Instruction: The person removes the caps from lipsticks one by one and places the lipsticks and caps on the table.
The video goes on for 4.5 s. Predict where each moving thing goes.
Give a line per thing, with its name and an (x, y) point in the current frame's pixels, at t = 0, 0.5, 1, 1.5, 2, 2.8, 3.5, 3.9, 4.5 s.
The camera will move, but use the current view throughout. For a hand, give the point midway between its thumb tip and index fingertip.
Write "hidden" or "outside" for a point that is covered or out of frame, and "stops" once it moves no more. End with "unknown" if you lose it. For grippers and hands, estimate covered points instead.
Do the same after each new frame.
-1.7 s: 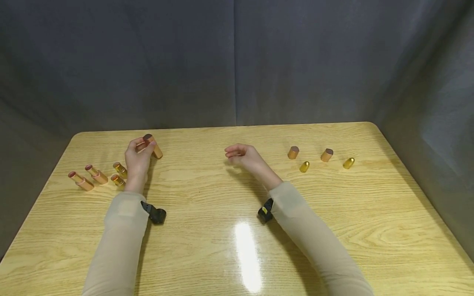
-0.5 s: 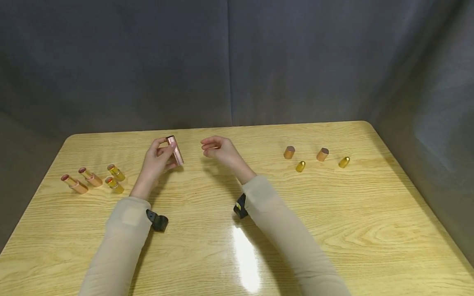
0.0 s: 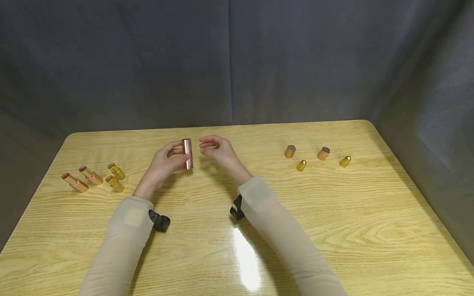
rose-gold lipstick body: (188, 161) (193, 167) (197, 163) (200, 160) (202, 161) (203, 160) (201, 160) (193, 158) (175, 157)
rose-gold lipstick cap: (187, 146) (197, 151) (201, 148) (205, 144) (209, 145) (211, 145) (225, 138) (234, 134) (253, 130)
left hand: (191, 148) (199, 155) (201, 157) (205, 154) (207, 155) (207, 155) (205, 157) (198, 154) (181, 152)
right hand: (204, 145) (202, 147) (206, 145) (209, 143) (212, 144) (215, 144) (228, 138) (236, 133) (253, 127)

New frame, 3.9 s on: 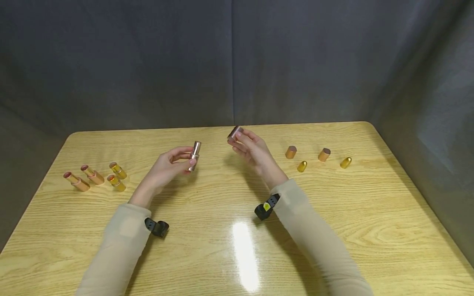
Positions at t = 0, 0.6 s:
rose-gold lipstick body: (194, 158) (176, 157)
rose-gold lipstick cap: (236, 134) (254, 131)
left hand: (199, 154) (183, 152)
right hand: (238, 134) (254, 127)

